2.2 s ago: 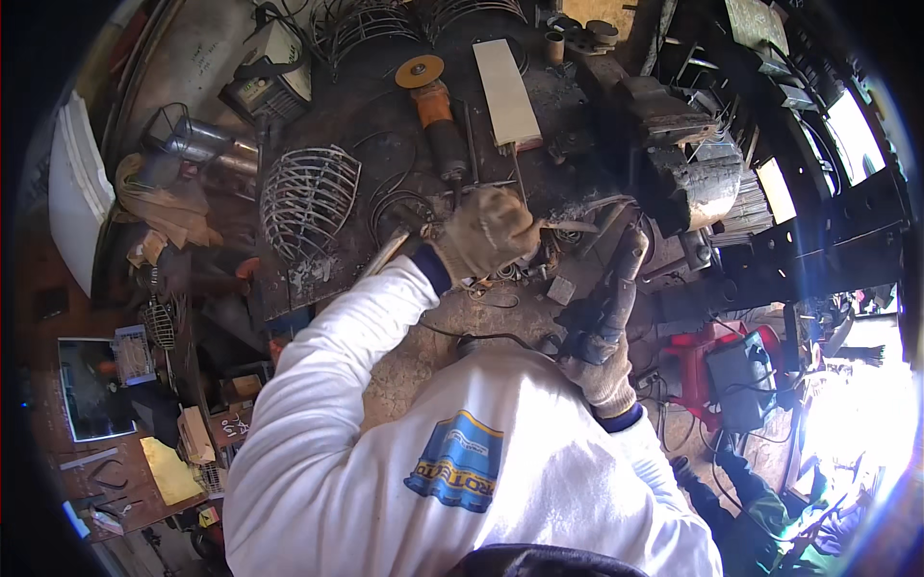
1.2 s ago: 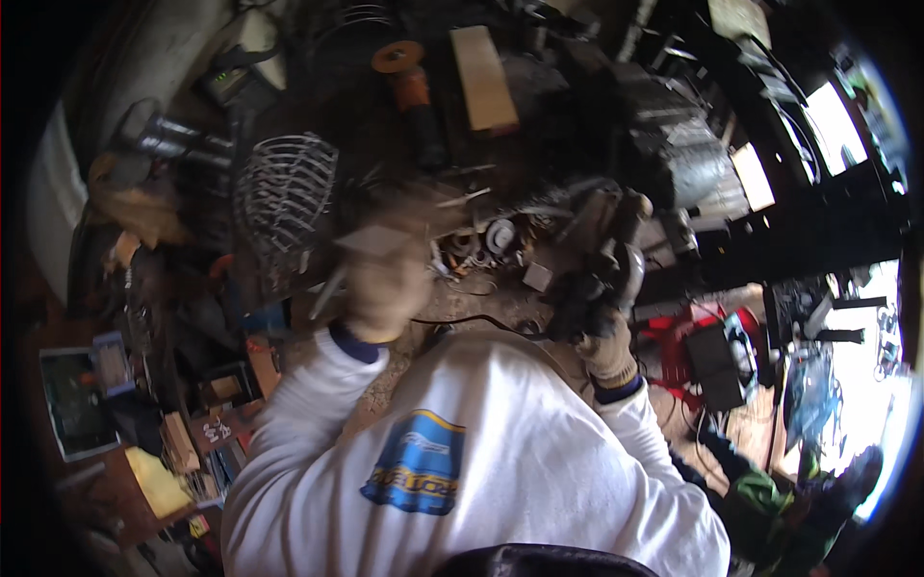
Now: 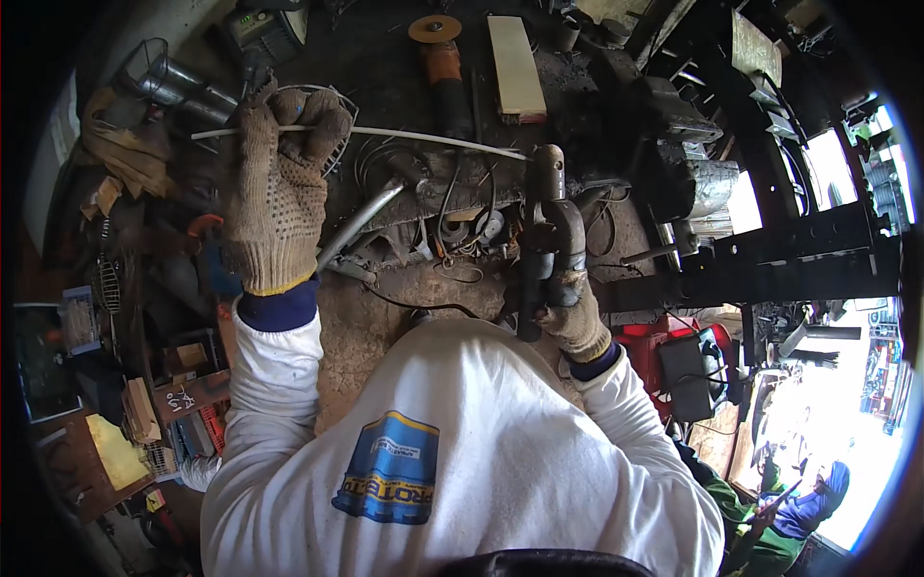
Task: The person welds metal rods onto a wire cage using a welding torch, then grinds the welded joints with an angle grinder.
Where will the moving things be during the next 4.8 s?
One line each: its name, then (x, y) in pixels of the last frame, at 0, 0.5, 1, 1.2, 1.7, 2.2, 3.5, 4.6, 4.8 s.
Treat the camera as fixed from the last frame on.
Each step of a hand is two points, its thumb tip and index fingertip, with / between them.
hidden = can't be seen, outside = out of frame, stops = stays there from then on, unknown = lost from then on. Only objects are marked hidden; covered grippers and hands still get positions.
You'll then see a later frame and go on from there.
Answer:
welding electrode holder: (554, 228) (546, 223) (554, 217) (552, 218) (581, 213) (555, 222) (548, 221) (550, 207) (549, 215)
welding electrode rod: (364, 130) (353, 134) (360, 131) (362, 131) (419, 140) (424, 164) (408, 109) (436, 139) (442, 140)
left hand: (252, 111)/(281, 96) (243, 141)/(273, 88) (255, 121)/(281, 94) (258, 121)/(284, 94) (378, 205)/(382, 189) (376, 178)/(388, 140) (378, 112)/(387, 73) (393, 147)/(381, 137) (385, 147)/(382, 130)
right hand: (525, 309)/(525, 254) (518, 305)/(518, 246) (514, 297)/(522, 235) (514, 297)/(517, 239) (530, 281)/(555, 207) (509, 299)/(525, 240) (519, 311)/(529, 231) (509, 295)/(543, 211) (498, 296)/(543, 215)

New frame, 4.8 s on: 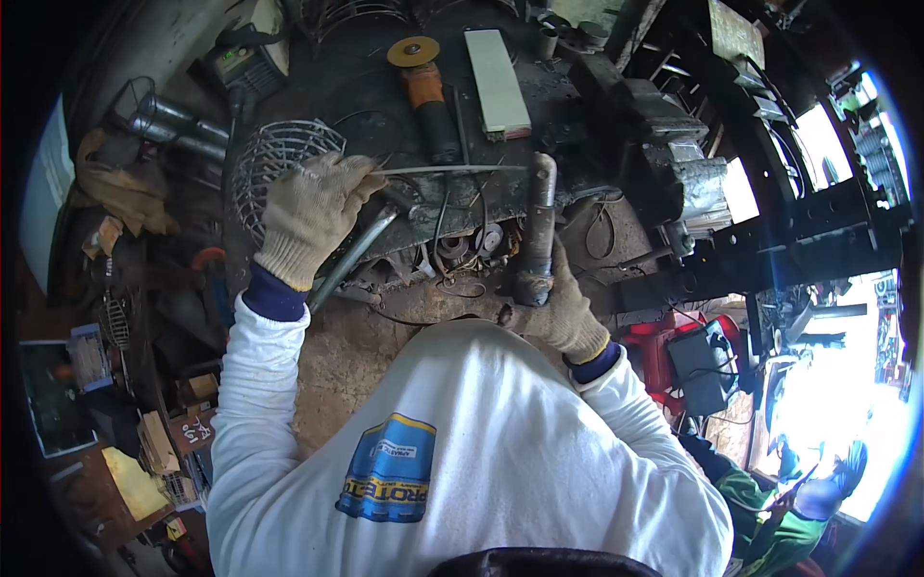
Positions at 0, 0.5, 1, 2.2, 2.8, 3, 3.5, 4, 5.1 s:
welding electrode holder: (539, 231) (544, 240) (520, 220) (524, 217) (525, 222) (522, 224) (560, 216) (574, 221) (546, 221)
welding electrode rod: (426, 169) (438, 175) (428, 159) (393, 163) (385, 172) (390, 176) (419, 138) (443, 109) (429, 109)
left hand: (371, 182)/(367, 164) (383, 186)/(380, 167) (349, 172)/(346, 153) (344, 175)/(335, 157) (343, 187)/(335, 169) (345, 193)/(339, 175) (301, 221)/(272, 187) (358, 289)/(345, 274) (235, 344)/(229, 332)
right hand: (494, 316)/(533, 230) (496, 313)/(536, 244) (501, 308)/(530, 236) (492, 299)/(519, 231) (497, 305)/(520, 237) (496, 303)/(519, 237) (527, 293)/(535, 248) (552, 281)/(548, 249) (514, 277)/(518, 248)

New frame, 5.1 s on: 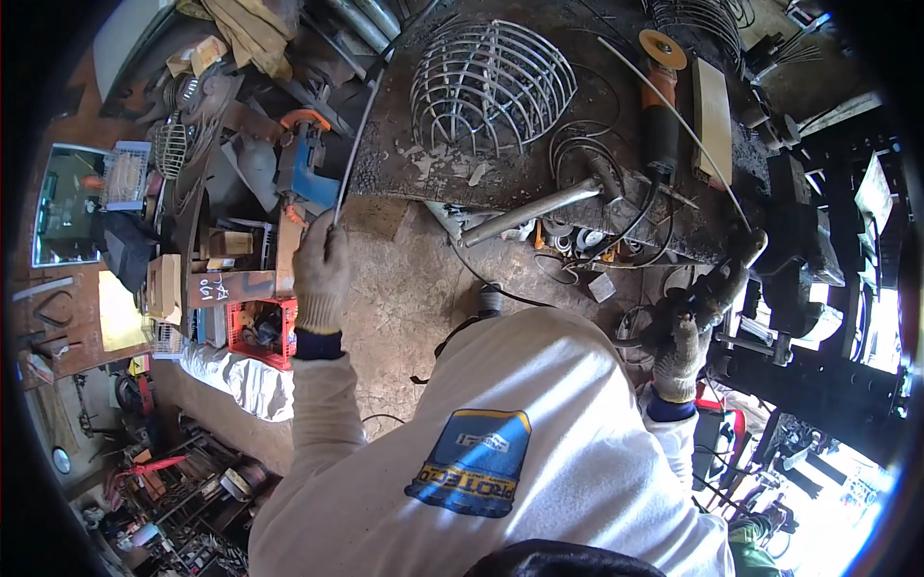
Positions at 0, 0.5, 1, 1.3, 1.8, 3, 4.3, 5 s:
welding electrode holder: (726, 286) (724, 287) (712, 291) (710, 284) (703, 275) (690, 272) (670, 305) (669, 315)
welding electrode rod: (684, 124) (676, 135) (652, 153) (643, 150) (608, 150) (597, 161) (591, 175) (603, 182)
thin metal rod: (360, 133) (371, 162) (394, 148) (413, 160) (421, 163) (408, 154) (426, 135) (418, 132)
left hand: (337, 229)/(334, 211) (297, 254)/(296, 233) (329, 238)/(326, 215) (336, 258)/(337, 235) (360, 248)/(362, 219) (354, 232)/(358, 200) (355, 213)/(372, 176) (363, 199)/(375, 169)
right hand: (683, 317)/(686, 289) (679, 324)/(686, 296) (662, 336)/(678, 303) (658, 329)/(679, 296) (659, 331)/(681, 285) (653, 326)/(674, 280) (617, 350)/(657, 308) (619, 359)/(658, 313)

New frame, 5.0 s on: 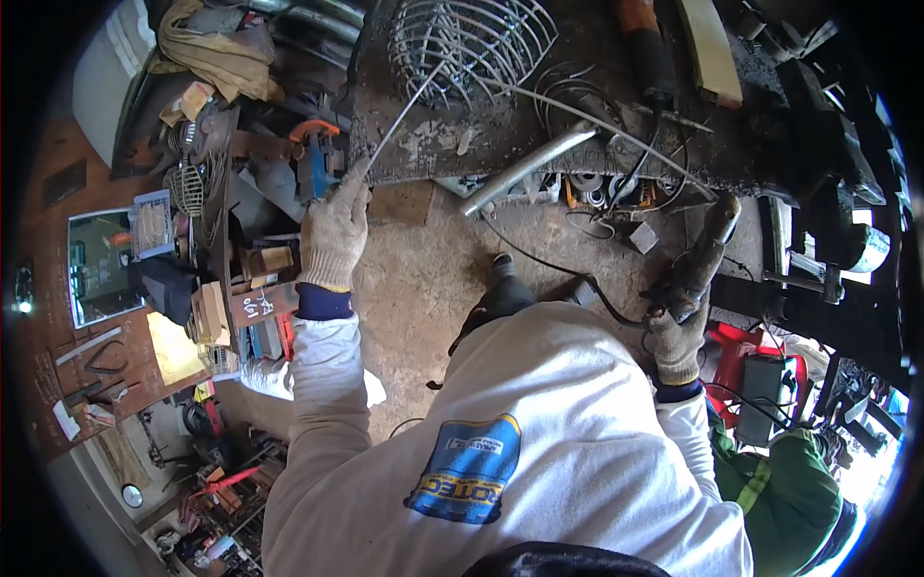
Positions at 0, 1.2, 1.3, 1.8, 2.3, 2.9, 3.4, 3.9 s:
welding electrode holder: (702, 257) (665, 263) stops
welding electrode rod: (601, 123) (582, 130) (582, 131) (579, 130) (580, 130) (579, 129) (592, 128) (583, 132)
right hand: (651, 314)/(692, 257) (603, 305)/(659, 264) (603, 304)/(656, 264) (597, 301)/(643, 265) (599, 300)/(649, 256) (595, 297)/(647, 260) (598, 303)/(655, 266) (595, 302)/(646, 266)

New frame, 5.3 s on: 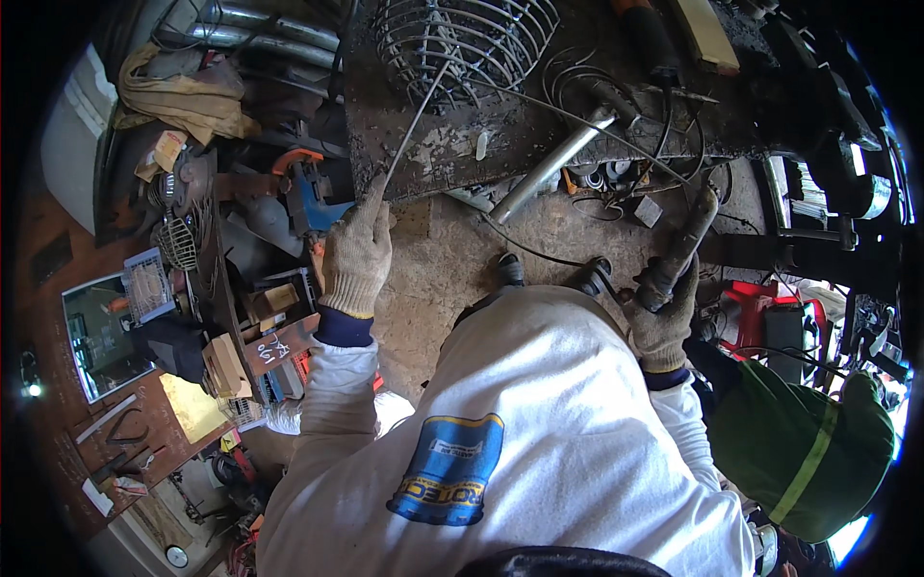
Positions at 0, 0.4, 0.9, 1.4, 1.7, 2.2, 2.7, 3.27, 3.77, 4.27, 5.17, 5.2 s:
welding electrode holder: (683, 248) (744, 260) (733, 33) outside outside outside outside outside outside (771, 234) (699, 246) (698, 245)
welding electrode rod: (586, 123) (660, 95) (619, 26) outside outside outside outside outside outside (672, 48) (599, 118) (599, 118)
right hand: (621, 295)/(682, 244) (681, 294)/(745, 250) (687, 85)/(742, 51) (610, 36)/outside (624, 24)/outside (597, 19)/outside (621, 26)/outside (628, 30)/outside (636, 37)/(672, 2) (706, 263)/(767, 227) (641, 297)/(704, 242) (640, 296)/(705, 241)

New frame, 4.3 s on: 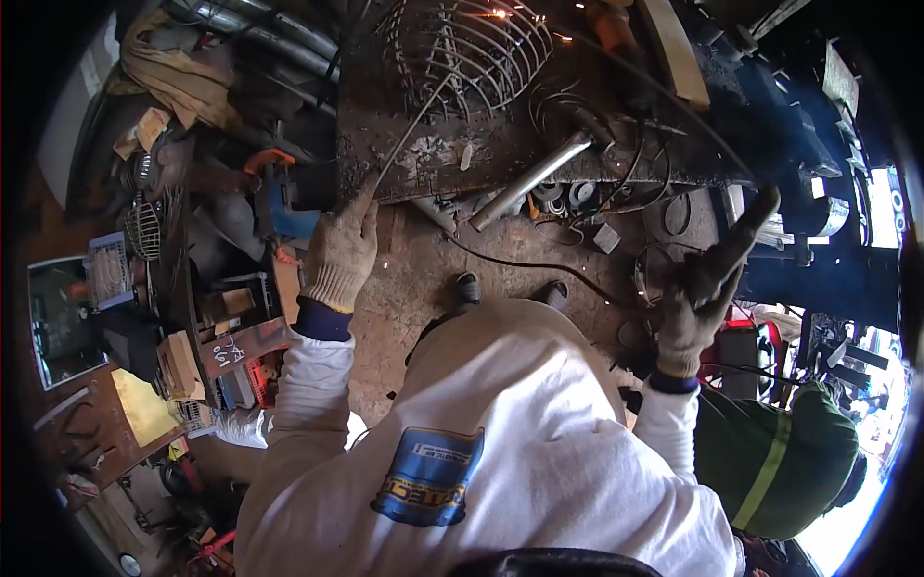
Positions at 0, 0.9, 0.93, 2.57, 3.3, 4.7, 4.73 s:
welding electrode holder: (729, 248) (662, 261) (660, 260) (660, 266) (654, 262) (663, 268) (663, 267)
welding electrode rod: (653, 84) (577, 142) (577, 142) (581, 146) (574, 141) (585, 144) (585, 144)
right hand: (669, 274)/(725, 243) (607, 306)/(666, 258) (606, 305)/(667, 257) (599, 309)/(663, 261) (598, 304)/(659, 258) (591, 304)/(673, 255) (591, 305)/(671, 255)

